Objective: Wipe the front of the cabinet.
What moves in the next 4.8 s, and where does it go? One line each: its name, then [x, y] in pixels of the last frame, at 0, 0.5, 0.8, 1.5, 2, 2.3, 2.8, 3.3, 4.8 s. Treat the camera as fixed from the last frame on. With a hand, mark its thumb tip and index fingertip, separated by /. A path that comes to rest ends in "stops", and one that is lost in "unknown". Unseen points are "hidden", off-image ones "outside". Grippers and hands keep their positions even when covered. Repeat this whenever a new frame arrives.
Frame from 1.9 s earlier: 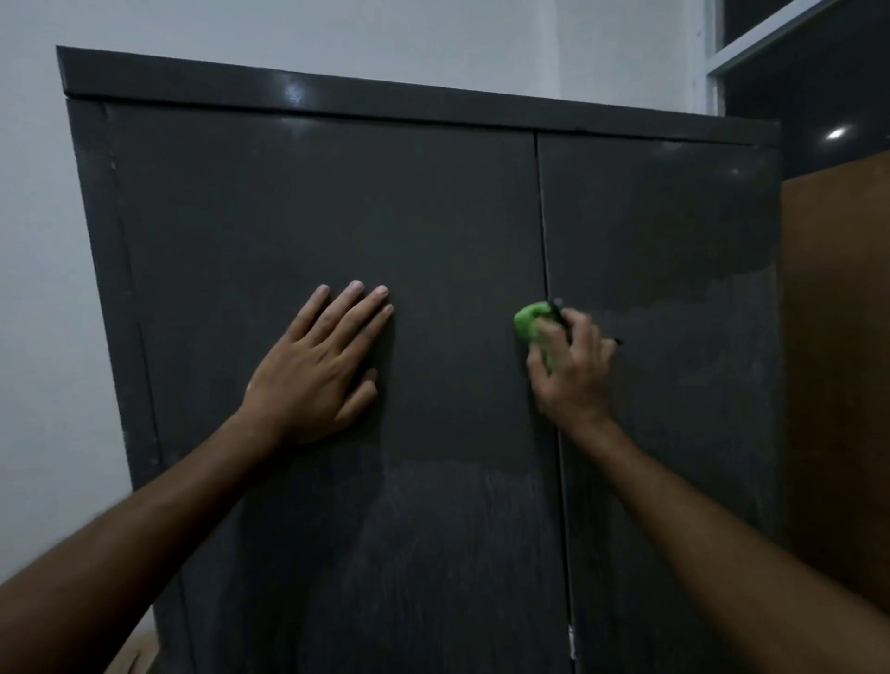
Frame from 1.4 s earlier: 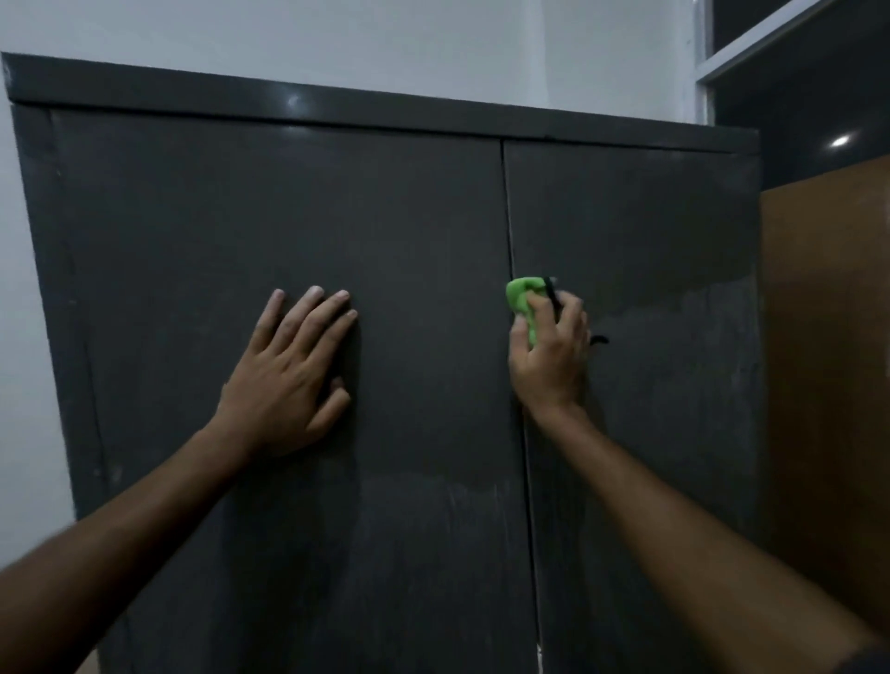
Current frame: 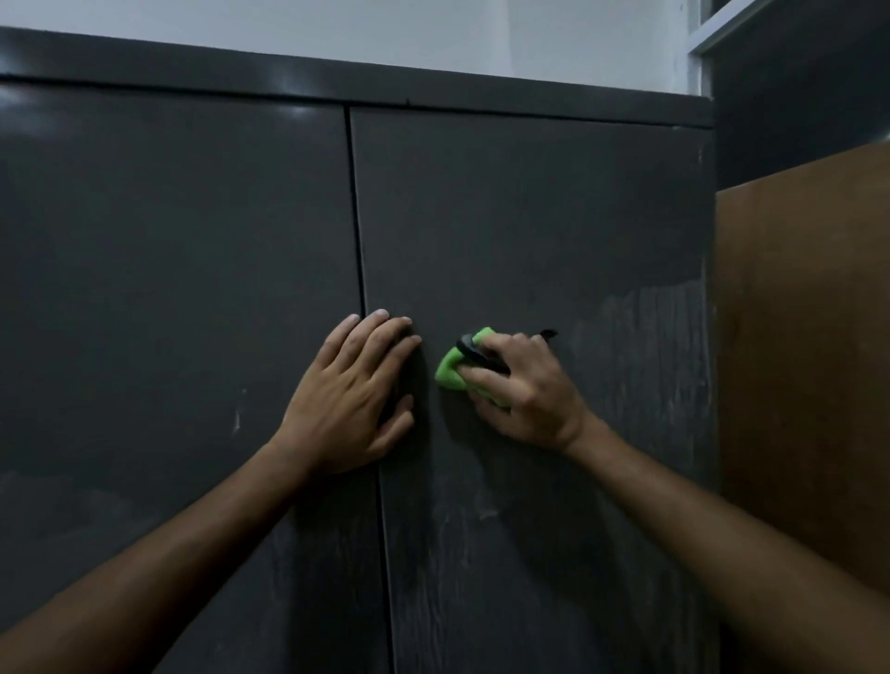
green cleaning cloth with black handle: [471, 360] [578, 287] [568, 334] [600, 357] [674, 270] [651, 313] [687, 302] [687, 401] [644, 367]
left hand: [407, 398]/[403, 334] [452, 389]/[446, 321] [450, 390]/[446, 320] [532, 376]/[523, 314] [567, 362]/[545, 303] stops
right hand: [474, 383]/[464, 361] [572, 305]/[566, 288] [572, 352]/[558, 340] [609, 370]/[590, 357] [670, 287]/[663, 264] [664, 332]/[647, 315] [686, 323]/[682, 297] [692, 421]/[681, 402] [649, 390]/[638, 363]

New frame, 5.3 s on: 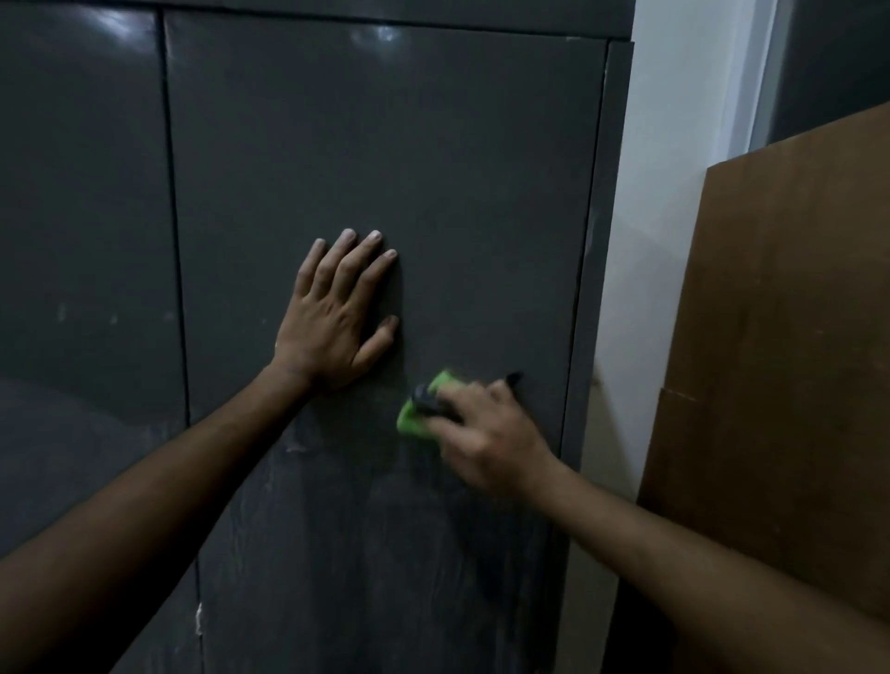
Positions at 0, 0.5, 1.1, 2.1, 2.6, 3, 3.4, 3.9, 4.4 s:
green cleaning cloth with black handle: [428, 406] [403, 462] [388, 359] [243, 436] [231, 353] [195, 346] [169, 369] [92, 448] [38, 463]
left hand: [392, 311]/[379, 243] [385, 315]/[382, 247] [237, 348]/[245, 288] [182, 351]/[189, 290] [139, 352]/[143, 290] [138, 352]/[142, 291] [119, 339]/[136, 288] [21, 342]/[31, 291] outside
right hand: [440, 435]/[423, 415] [430, 480]/[411, 466] [382, 385]/[372, 354] [257, 454]/[244, 445] [236, 380]/[220, 355] [198, 374]/[183, 346] [173, 395]/[158, 372] [98, 475]/[83, 465] [54, 477]/[45, 470]

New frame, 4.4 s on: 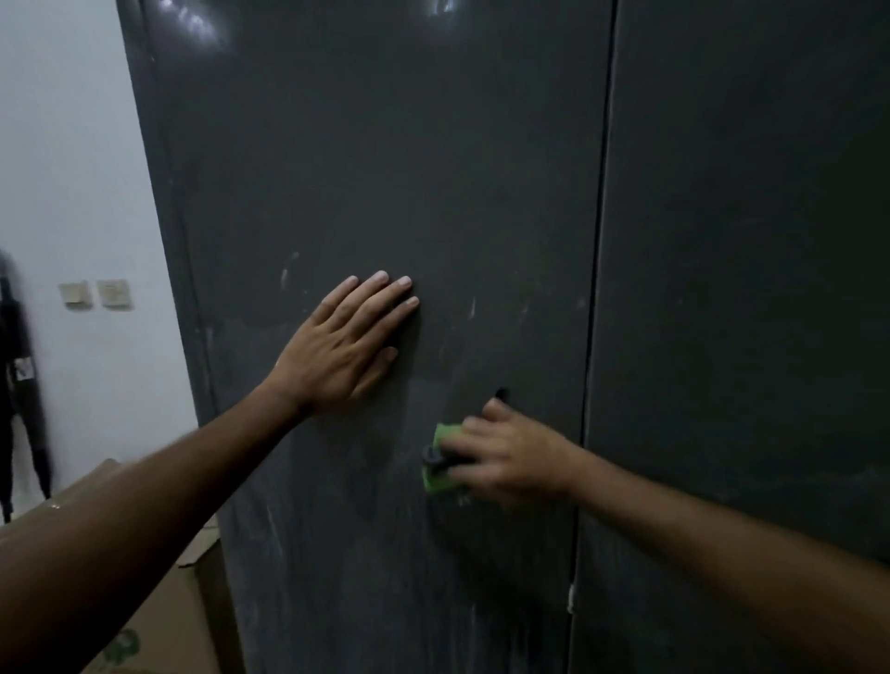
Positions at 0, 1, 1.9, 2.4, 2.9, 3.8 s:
green cleaning cloth with black handle: [444, 459] [362, 346] [288, 432] [267, 376] [257, 431] [246, 367]
left hand: [392, 340]/[406, 289] [272, 333]/[274, 281] [231, 333]/[241, 279] [210, 343]/[222, 285] [209, 391]/[238, 355] [224, 362]/[220, 355]
right hand: [467, 471]/[450, 464] [367, 378]/[350, 355] [310, 455]/[301, 438] [285, 402]/[276, 383] [251, 431]/[244, 395] [261, 370]/[257, 343]

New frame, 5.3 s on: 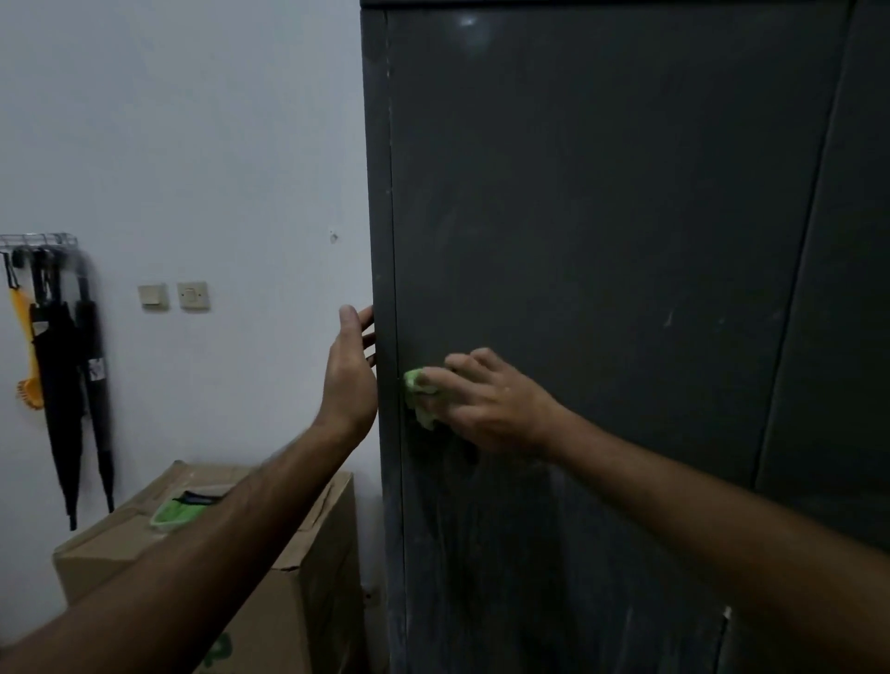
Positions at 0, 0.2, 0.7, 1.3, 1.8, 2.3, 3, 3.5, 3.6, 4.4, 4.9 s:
green cleaning cloth with black handle: [424, 395] [478, 293] [389, 451] [419, 468] [486, 425] [542, 450] [654, 455] [653, 482] [685, 513] [827, 521] [857, 452]
left hand: [345, 312]/[389, 303] [355, 326]/[390, 308] [324, 376]/[381, 370] [359, 424]/[382, 410] [449, 429]/[462, 409] [476, 417]/[499, 397] [521, 443]/[558, 422] [614, 462]/[644, 437] [621, 464]/[650, 439] [723, 462]/[751, 435] [800, 478]/[827, 456]
right hand: [453, 411]/[429, 390] [479, 319]/[478, 282] [409, 474]/[380, 461] [437, 483]/[419, 468] [479, 442]/[488, 414] [531, 449]/[553, 444] [646, 460]/[675, 461] [643, 475]/[682, 470] [669, 510]/[709, 508] [826, 522]/[822, 523] [846, 463]/outside

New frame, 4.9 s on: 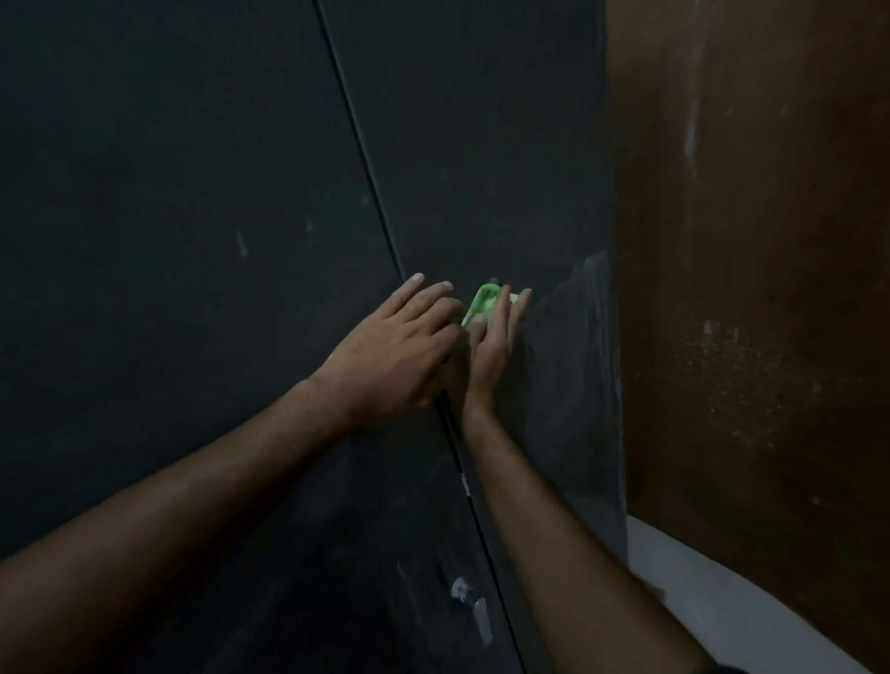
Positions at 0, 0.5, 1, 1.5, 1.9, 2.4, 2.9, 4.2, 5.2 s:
green cleaning cloth with black handle: [487, 306] [538, 332] [550, 286] [544, 285] [559, 277] [593, 277] [603, 267] [569, 293] [599, 361]
left hand: [452, 361]/[465, 326] [485, 318]/[481, 291] [493, 317]/[502, 273] [487, 316]/[491, 272] [489, 314]/[490, 271] [492, 313]/[489, 271] [492, 314]/[489, 274] [496, 317]/[488, 273] [487, 350]/[472, 304]
right hand: [484, 320]/[508, 295] [543, 337]/[558, 329] [558, 289]/[575, 285] [546, 290]/[565, 269] [560, 284]/[577, 263] [597, 280]/[613, 270] [605, 271]/[622, 274] [576, 311]/[573, 282] [613, 380]/[597, 367]

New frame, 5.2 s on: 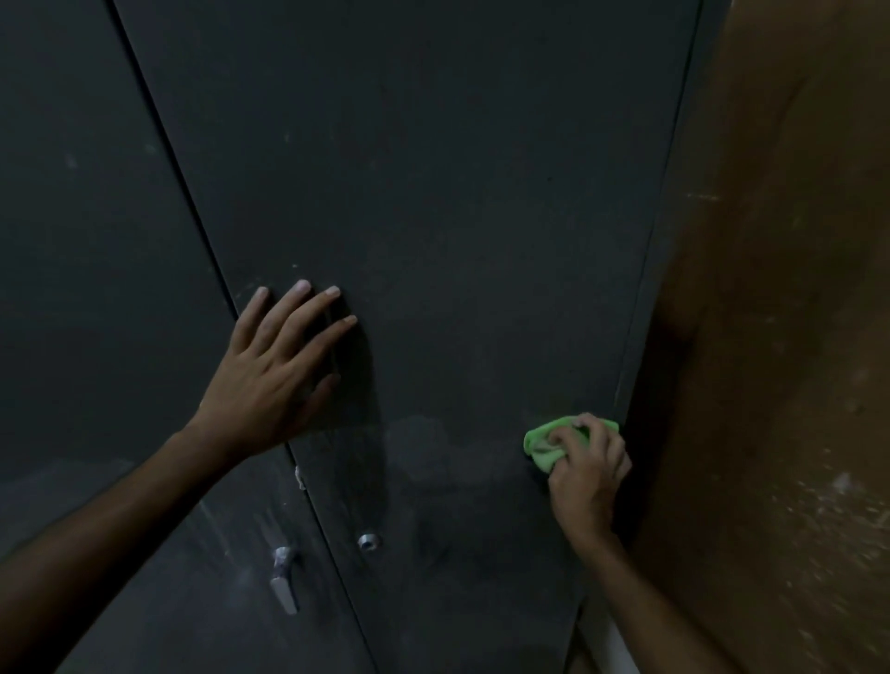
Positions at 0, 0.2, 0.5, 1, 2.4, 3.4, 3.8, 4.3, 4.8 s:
green cleaning cloth with black handle: [562, 441] [578, 379] [560, 398] [455, 422] [446, 435] [322, 449] [289, 461] [270, 470] [191, 448]
left hand: [333, 364]/[339, 306] [335, 368]/[339, 308] [335, 371]/[339, 312] [310, 386]/[317, 327] [177, 422]/[206, 370] [164, 410]/[179, 349] [122, 408]/[152, 353] outside/[11, 372] outside
right hand: [566, 473]/[553, 446] [585, 409]/[570, 388] [569, 428]/[554, 404] [462, 452]/[440, 433] [427, 431]/[468, 428] [298, 459]/[335, 431] [270, 477]/[300, 445] [236, 473]/[281, 458] [168, 438]/[224, 435]

